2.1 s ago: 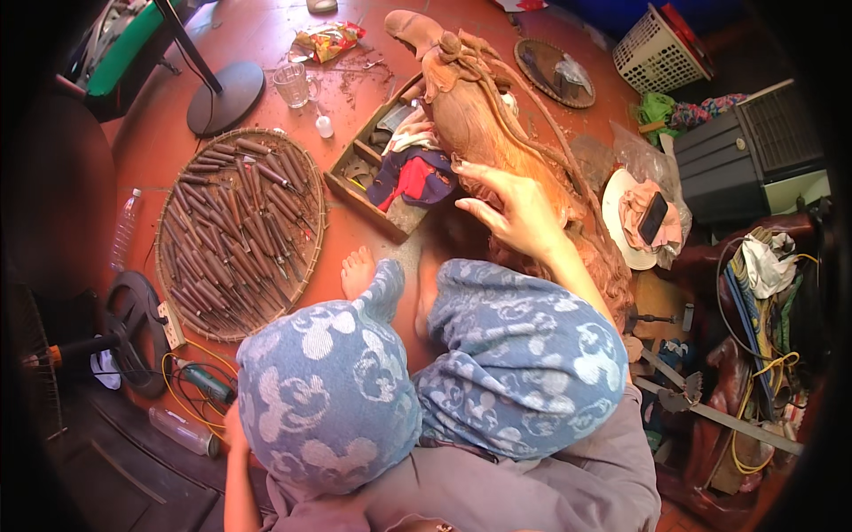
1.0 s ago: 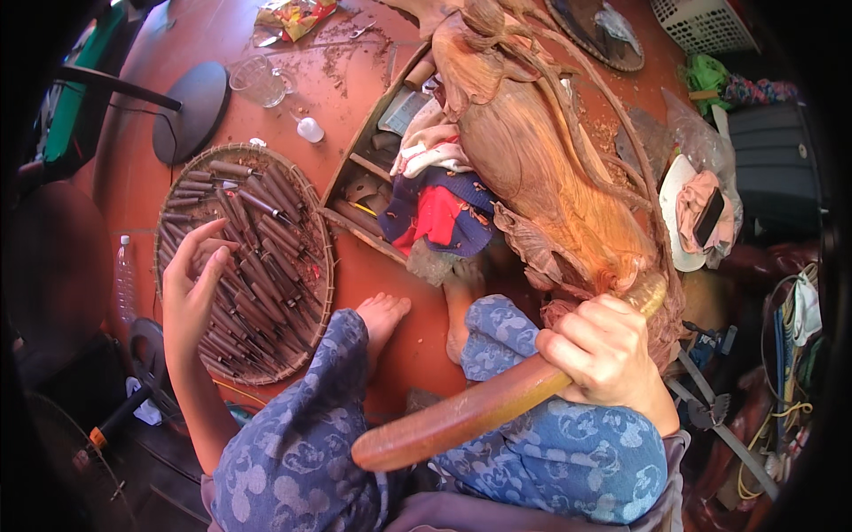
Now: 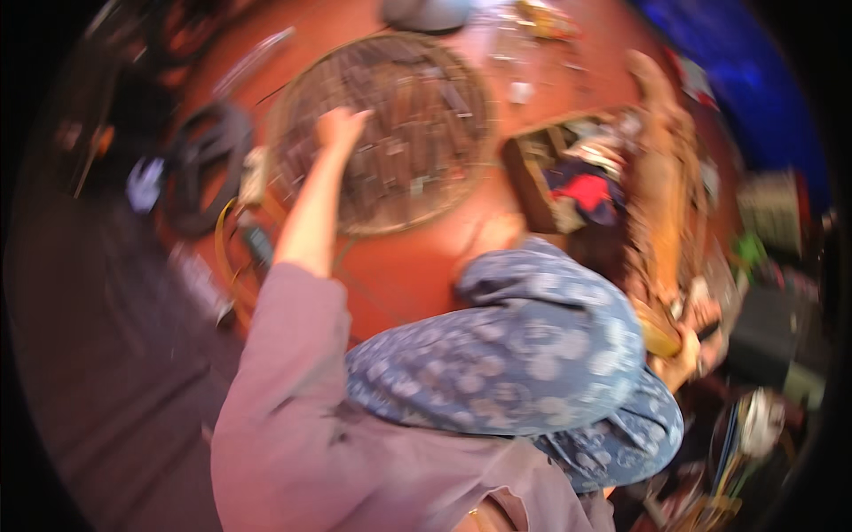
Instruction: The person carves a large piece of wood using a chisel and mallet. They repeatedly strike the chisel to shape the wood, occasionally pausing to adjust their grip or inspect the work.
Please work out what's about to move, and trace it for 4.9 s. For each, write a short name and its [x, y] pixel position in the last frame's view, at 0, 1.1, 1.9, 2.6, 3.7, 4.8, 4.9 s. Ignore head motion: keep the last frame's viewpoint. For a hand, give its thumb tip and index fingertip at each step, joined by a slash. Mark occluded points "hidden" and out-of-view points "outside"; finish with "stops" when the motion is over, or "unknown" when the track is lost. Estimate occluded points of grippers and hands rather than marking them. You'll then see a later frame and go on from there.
long wooden mallet: [662, 335] [738, 311] [688, 360] [668, 326] [668, 320] [676, 311] [680, 316]
wide flat chisel: hidden [654, 283] [649, 219] hidden [652, 192] [660, 183] [661, 182]
left hand: [367, 116]/[349, 126] [646, 286]/[651, 271] [649, 310]/[646, 275] [653, 303]/[650, 276] [660, 268]/[648, 243] [668, 257]/[658, 235] [669, 256]/[658, 234]
right hand: [659, 338]/[675, 326] [706, 339]/[719, 337] [707, 327]/[715, 335] [659, 300]/[683, 307] [669, 293]/[689, 298] [693, 271]/[703, 283] [691, 274]/[702, 285]

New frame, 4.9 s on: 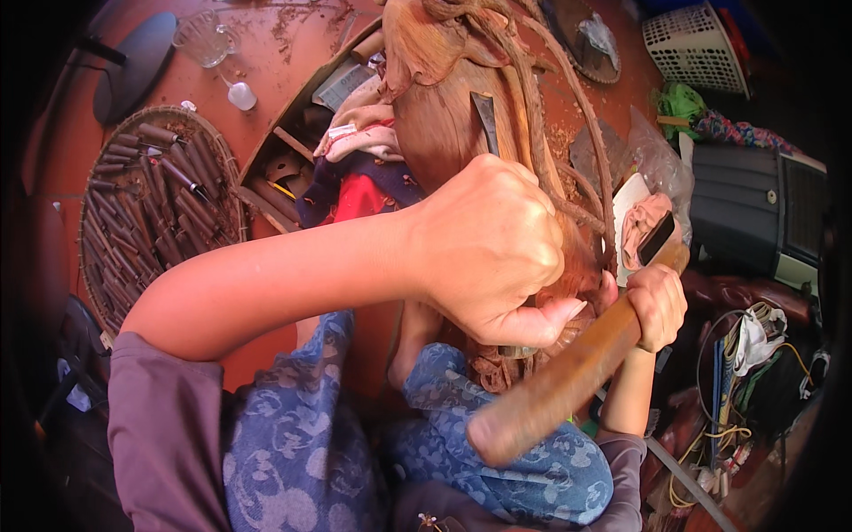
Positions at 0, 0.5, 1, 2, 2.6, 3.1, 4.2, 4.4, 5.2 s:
long wooden mallet: [592, 355] [595, 357] [607, 362] [604, 360] [580, 371] [581, 366] [592, 348] [591, 359] [601, 334]
wide flat chisel: [491, 144] [490, 133] [492, 121] [490, 107] [514, 184] [506, 169] [506, 146] [506, 168] [505, 144]
left hand: [537, 306]/[504, 272] [541, 291]/[501, 259] [547, 283]/[503, 252] [545, 275]/[494, 234] [541, 337]/[505, 309] [552, 315]/[520, 291] [557, 302]/[520, 277] [552, 310]/[517, 283] [566, 279]/[520, 259]
right hand: [611, 265]/[633, 287] [619, 260]/[636, 282] [617, 262]/[641, 280] [620, 261]/[643, 282] [595, 274]/[627, 293] [594, 274]/[631, 296] [607, 266]/[637, 291] [598, 277]/[632, 298] [609, 250]/[638, 269]

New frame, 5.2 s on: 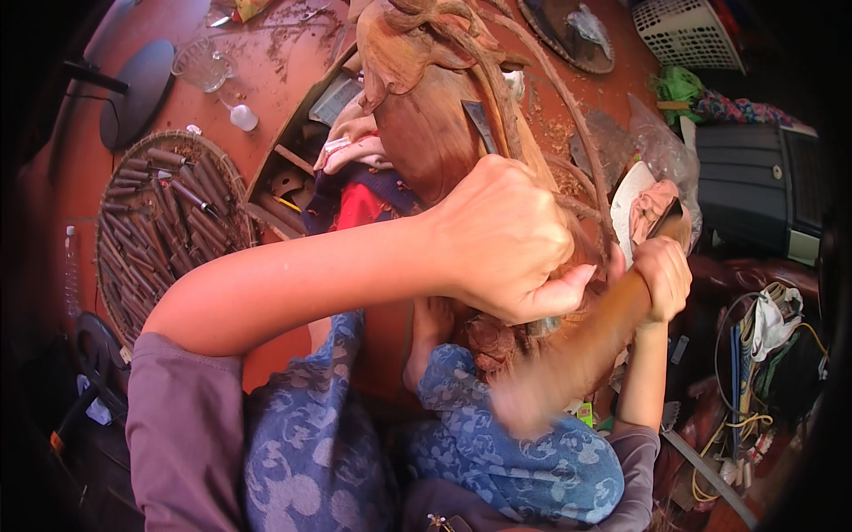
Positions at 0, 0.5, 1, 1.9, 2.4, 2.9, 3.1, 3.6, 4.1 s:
long wooden mallet: [606, 326] [600, 355] [614, 348] [605, 343] [598, 341] [601, 311] [612, 331] [598, 312] [589, 311]
wide flat chisel: [489, 144] [485, 164] [487, 137] [481, 147] [476, 123] [474, 117] [477, 114] [475, 110] hidden
left hand: [561, 271]/[513, 254] [546, 302]/[509, 281] [564, 273]/[516, 254] [546, 287]/[507, 266] [570, 269]/[511, 246] [551, 255]/[508, 239] [558, 253]/[514, 236] [554, 243]/[517, 226] [565, 238]/[519, 218]
right hand: [609, 241]/[638, 257] [599, 264]/[637, 281] [613, 250]/[643, 268] [612, 255]/[643, 271] [614, 244]/[641, 258] [610, 234]/[642, 254] [613, 239]/[643, 257] [610, 227]/[640, 240] [621, 230]/[646, 243]

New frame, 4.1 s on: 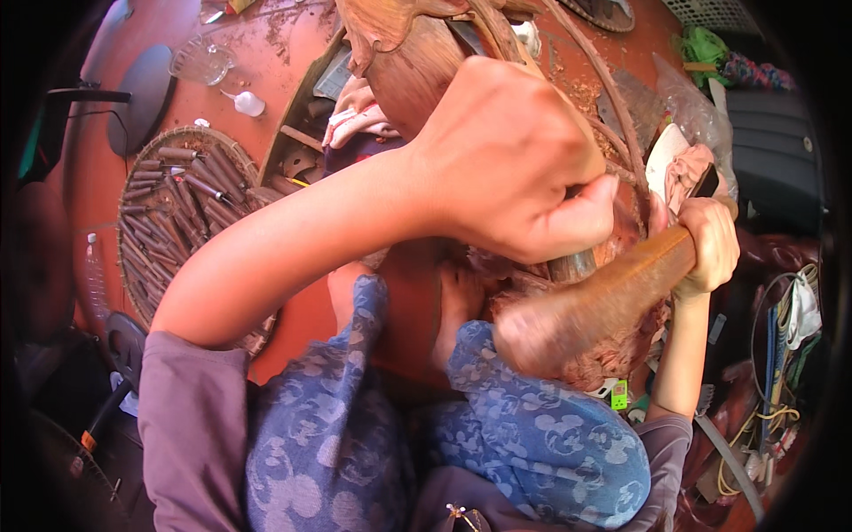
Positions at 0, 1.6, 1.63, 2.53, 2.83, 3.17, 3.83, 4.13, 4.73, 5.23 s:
long wooden mallet: [626, 286] [593, 360] [596, 358] [596, 322] [616, 332] [627, 336] [625, 332] [628, 335] [596, 307] [574, 313]
wide flat chisel: hidden [452, 124] [454, 120] [469, 98] [467, 94] [460, 87] [455, 70] [451, 69] [442, 54] [433, 56]
left hand: [595, 202]/[540, 179] [511, 279]/[483, 255] [514, 281]/[485, 256] [549, 255]/[510, 235] [549, 246]/[511, 228] [548, 239]/[506, 220] [543, 224]/[497, 209] [535, 222]/[493, 207] [520, 222]/[470, 198] [467, 231]/[420, 185]
right hand: [658, 194]/[686, 210] [611, 270]/[654, 287] [611, 271]/[653, 288] [620, 241]/[655, 260] [638, 228]/[669, 252] [632, 220]/[667, 239] [641, 215]/[674, 239] [637, 215]/[669, 239] [639, 221]/[672, 245] [635, 243]/[660, 273]

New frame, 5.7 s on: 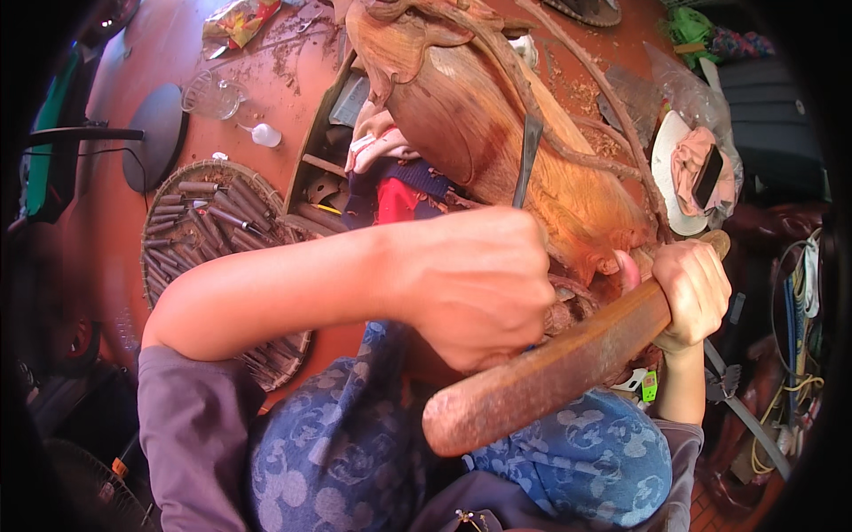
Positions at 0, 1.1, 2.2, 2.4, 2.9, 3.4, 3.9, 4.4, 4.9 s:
long wooden mallet: [586, 352] [561, 333] [540, 388] [547, 380] [538, 378] [541, 377] [563, 303] hidden hidden
wide flat chisel: [522, 189] [450, 72] hidden hidden hidden hidden hidden hidden hidden
dark-handled carving chisel: hidden hidden hidden hidden hidden hidden [146, 156] [287, 34] [287, 42]
left hand: [502, 330]/[483, 300] [475, 227]/[454, 202] [237, 266]/[229, 278] [261, 237]/[247, 250] [210, 304]/[219, 315] [271, 310]/[267, 312] [259, 128]/[244, 118] [390, 44]/[389, 31] [372, 43]/[371, 33]
right hand: [624, 249]/[654, 268] [634, 226]/[657, 241] [573, 367]/[573, 363] [578, 363]/[576, 356] [568, 358]/[567, 354] [549, 364]/[556, 364] [627, 291]/[637, 273] unknown

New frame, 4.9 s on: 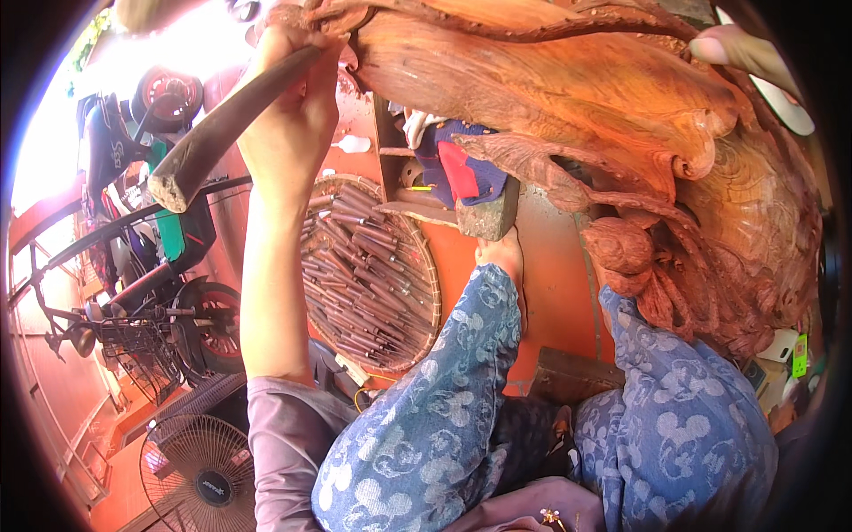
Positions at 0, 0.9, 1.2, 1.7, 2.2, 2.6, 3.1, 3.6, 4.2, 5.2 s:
long wooden mallet: hidden outside outside outside outside outside [626, 330] [629, 342] [653, 350] [648, 350]
dark-handled carving chisel: [264, 90] [342, 73] [369, 70] hidden hidden hidden hidden hidden hidden hidden
narrow gouge chisel: hidden hidden hidden hidden hidden hidden hidden hidden [361, 238] [442, 76]
left hand: [329, 51]/[320, 46] [335, 46]/[327, 41] [335, 65]/[320, 66] [332, 46]/[317, 47] [348, 42]/[335, 42] [315, 89]/[300, 70] [360, 260]/[361, 265] [375, 247]/[369, 254] [368, 234]/[350, 233] [522, 240]/[496, 210]

